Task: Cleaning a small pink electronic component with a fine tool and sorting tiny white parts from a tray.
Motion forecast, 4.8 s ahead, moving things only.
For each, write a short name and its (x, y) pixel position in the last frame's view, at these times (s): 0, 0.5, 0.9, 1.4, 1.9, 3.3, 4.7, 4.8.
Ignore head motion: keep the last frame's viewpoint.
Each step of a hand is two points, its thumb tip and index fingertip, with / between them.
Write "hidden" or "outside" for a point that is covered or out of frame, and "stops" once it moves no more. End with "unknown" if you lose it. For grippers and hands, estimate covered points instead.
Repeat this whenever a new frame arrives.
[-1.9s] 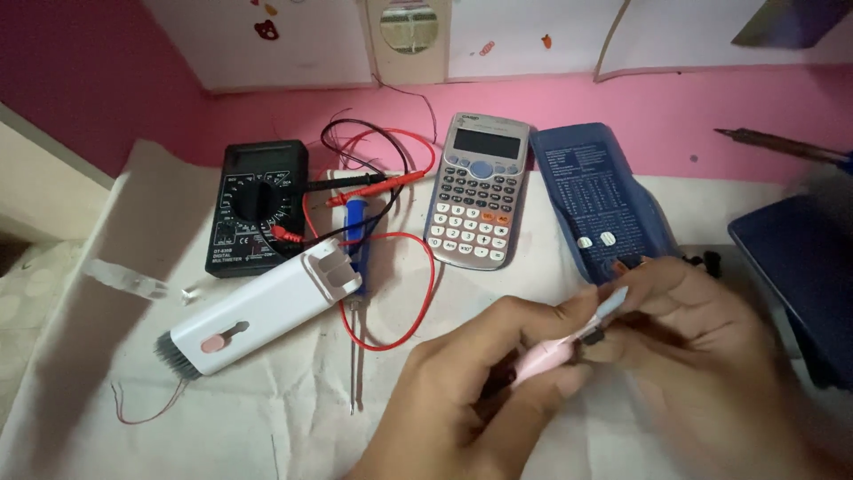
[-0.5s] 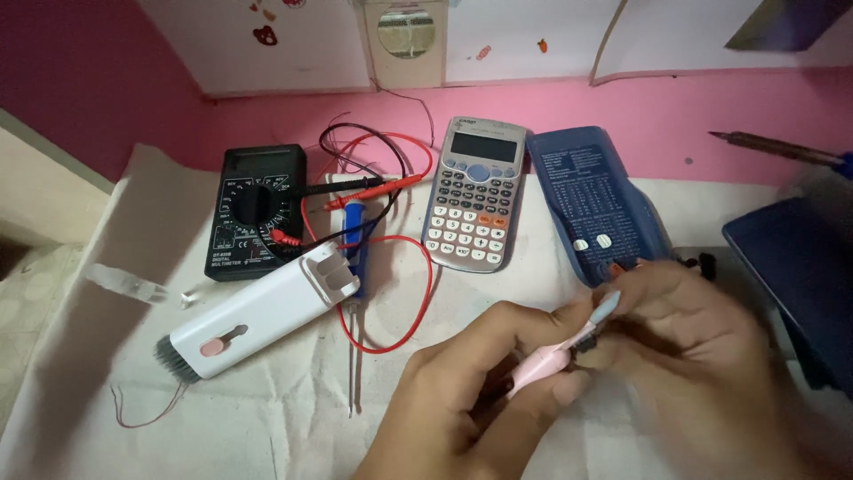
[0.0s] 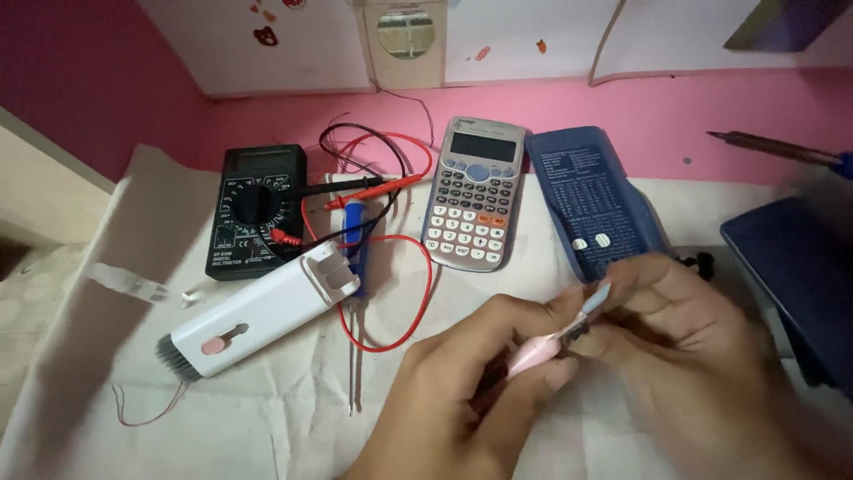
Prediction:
small black calculator key: (577, 331) (571, 323) (569, 321) (567, 318) (566, 316) hidden hidden hidden
left hand: (570, 367)/(577, 337) (564, 358)/(562, 342) (563, 357)/(572, 333) (559, 356)/(569, 329) (561, 358)/(571, 305) (570, 375)/(585, 337) (561, 360)/(586, 300) (568, 376)/(600, 313)
right hand: (580, 336)/(604, 298) (573, 332)/(597, 305) (573, 325)/(595, 291) (571, 329)/(600, 292) (575, 329)/(593, 294) (578, 353)/(624, 319) (569, 345)/(572, 300) (566, 350)/(577, 291)

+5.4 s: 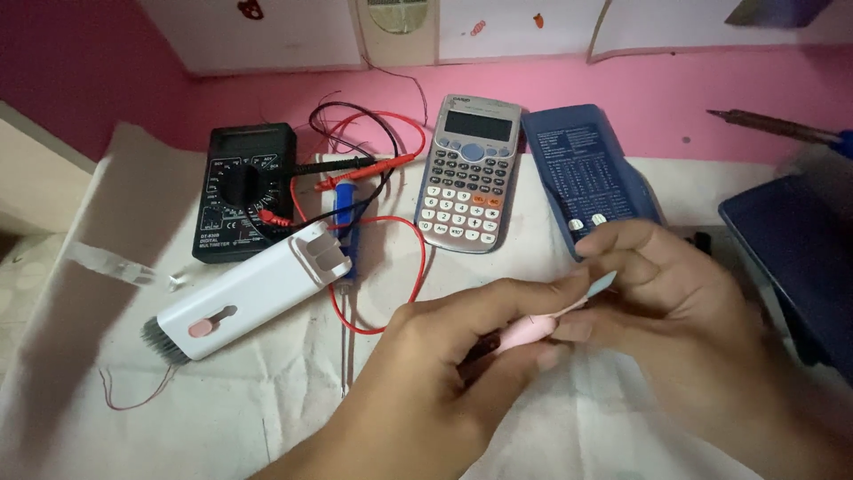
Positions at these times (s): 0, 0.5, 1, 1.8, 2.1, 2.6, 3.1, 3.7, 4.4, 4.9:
pink cleaning pen with grey tip: (541, 324) (544, 322) (545, 323) (538, 311) (542, 320) (545, 325) (539, 314) (543, 322) (536, 305) (541, 318)
small black calculator key: hidden hidden (593, 302) (571, 300) (573, 305) (578, 305) (586, 283) (577, 298) stops
left hand: (553, 348)/(585, 293) (555, 346)/(581, 288) (556, 347)/(582, 290) (553, 340)/(581, 277) (564, 350)/(566, 310) (565, 361)/(578, 298) (562, 349)/(572, 269) (563, 355)/(580, 279) (559, 338)/(573, 249) (563, 347)/(575, 269)
right hand: (566, 324)/(580, 252) (572, 320)/(599, 250) (572, 315)/(608, 258) (572, 313)/(575, 267) (568, 323)/(582, 270) (571, 325)/(585, 265) (584, 299)/(599, 248) (572, 316)/(593, 269) (601, 294)/(595, 273) (585, 324)/(592, 290)

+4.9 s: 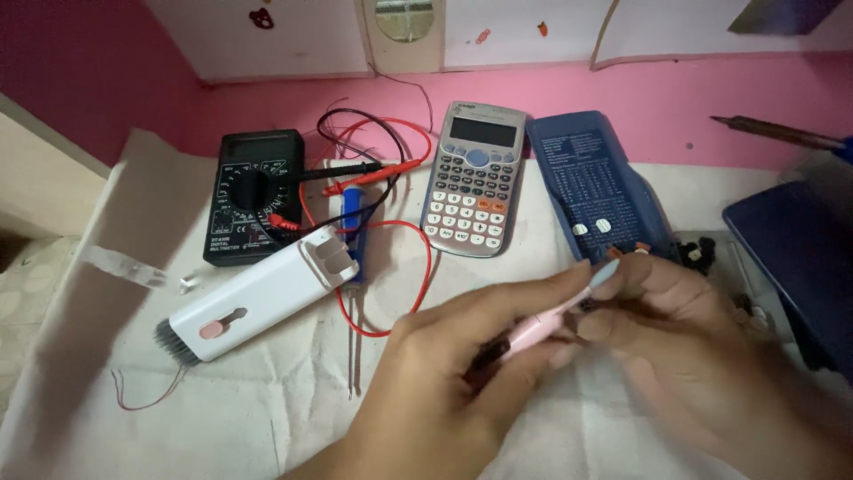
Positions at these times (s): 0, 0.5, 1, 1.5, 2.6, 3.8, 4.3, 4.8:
pink cleaning pen with grey tip: (546, 321) (539, 313) (545, 322) (553, 324) (552, 329) (549, 329) (553, 336) (526, 301)
left hand: (568, 350)/(580, 273) (562, 344)/(572, 272) (566, 348)/(586, 281) (576, 359)/(593, 281) (577, 362)/(590, 291) (570, 361)/(585, 299) (578, 371)/(593, 307) (549, 327)/(563, 257)
right hand: (590, 328)/(597, 295) (586, 319)/(608, 281) (594, 315)/(605, 267) (592, 308)/(613, 267) (594, 315)/(618, 259) (592, 311)/(620, 257) (590, 314)/(617, 266) (579, 315)/(605, 270)

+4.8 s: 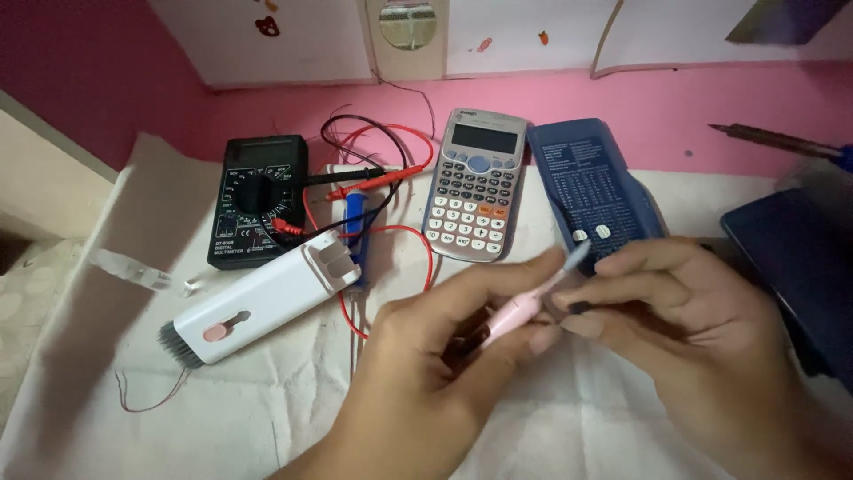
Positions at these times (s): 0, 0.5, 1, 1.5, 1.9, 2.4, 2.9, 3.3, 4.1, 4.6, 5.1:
pink cleaning pen with grey tip: (525, 305) (545, 332) (544, 330) (537, 320) (539, 324) (551, 342) (552, 345) (553, 344) (541, 321) (552, 334) (541, 325)
small black calculator key: (578, 307) (586, 303) (594, 300) (595, 286) (605, 291) (587, 324) (590, 325) (593, 321) (585, 303) (587, 311) (577, 310)
left hand: (547, 331)/(562, 263) (562, 355)/(583, 295) (561, 356)/(581, 294) (559, 343)/(573, 281) (561, 348)/(572, 279) (567, 370)/(588, 300) (567, 374)/(590, 299) (569, 373)/(589, 300) (565, 352)/(577, 276) (573, 363)/(586, 311) (567, 357)/(576, 299)
right hand: (578, 320)/(604, 276) (582, 318)/(610, 274) (593, 311)/(616, 263) (590, 310)/(593, 257) (594, 314)/(601, 289) (571, 346)/(598, 337) (571, 344)/(590, 346) (575, 335)/(588, 333) (583, 320)/(575, 300) (578, 330)/(585, 273) (576, 327)/(583, 265)

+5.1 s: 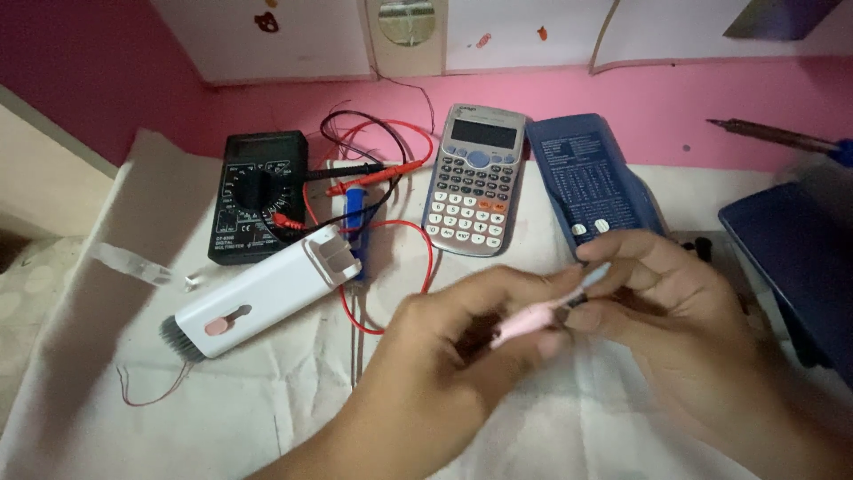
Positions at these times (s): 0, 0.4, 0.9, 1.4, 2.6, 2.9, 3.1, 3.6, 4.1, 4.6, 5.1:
pink cleaning pen with grey tip: (540, 313) (551, 328) (540, 320) (551, 326) (553, 316) (554, 326) (551, 328) (555, 324) (550, 319) (476, 244) (479, 253)
left hand: (566, 344)/(574, 287) (577, 354)/(592, 301) (553, 340)/(574, 312) (578, 357)/(592, 313) (578, 352)/(583, 300) (585, 362)/(584, 305) (582, 360)/(581, 310) (586, 358)/(583, 316) (581, 349)/(582, 312) (500, 269)/(494, 212) (505, 278)/(494, 222)
right hand: (575, 318)/(582, 257) (578, 324)/(580, 248) (578, 322)/(582, 250) (579, 327)/(586, 241) (586, 301)/(583, 285) (593, 295)/(587, 267) (596, 307)/(595, 262) (594, 308)/(595, 257) (594, 314)/(596, 267) (693, 178)/(687, 181) (760, 188)/(749, 178)

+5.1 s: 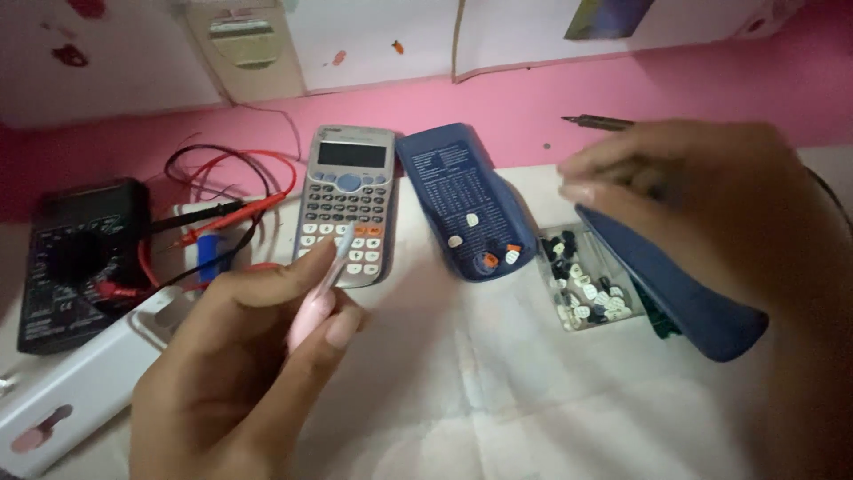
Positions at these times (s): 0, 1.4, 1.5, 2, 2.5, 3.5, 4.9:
pink cleaning pen with grey tip: (319, 301) (338, 308) (336, 307) (344, 307) (342, 312) (372, 327) (396, 364)
small white calculator key: hidden hidden hidden hidden (606, 295) (457, 292) (449, 333)
left hand: (350, 323)/(332, 265) (363, 340)/(353, 278) (364, 338)/(353, 276) (370, 341)/(361, 275) (373, 341)/(358, 284) (399, 350)/(386, 285) (424, 391)/(426, 335)
right hand: (583, 190)/(574, 182) (605, 259)/(567, 272) (613, 275)/(581, 271) (613, 276)/(596, 299) (636, 287)/(699, 306) (462, 294)/(436, 284) (450, 351)/(437, 290)

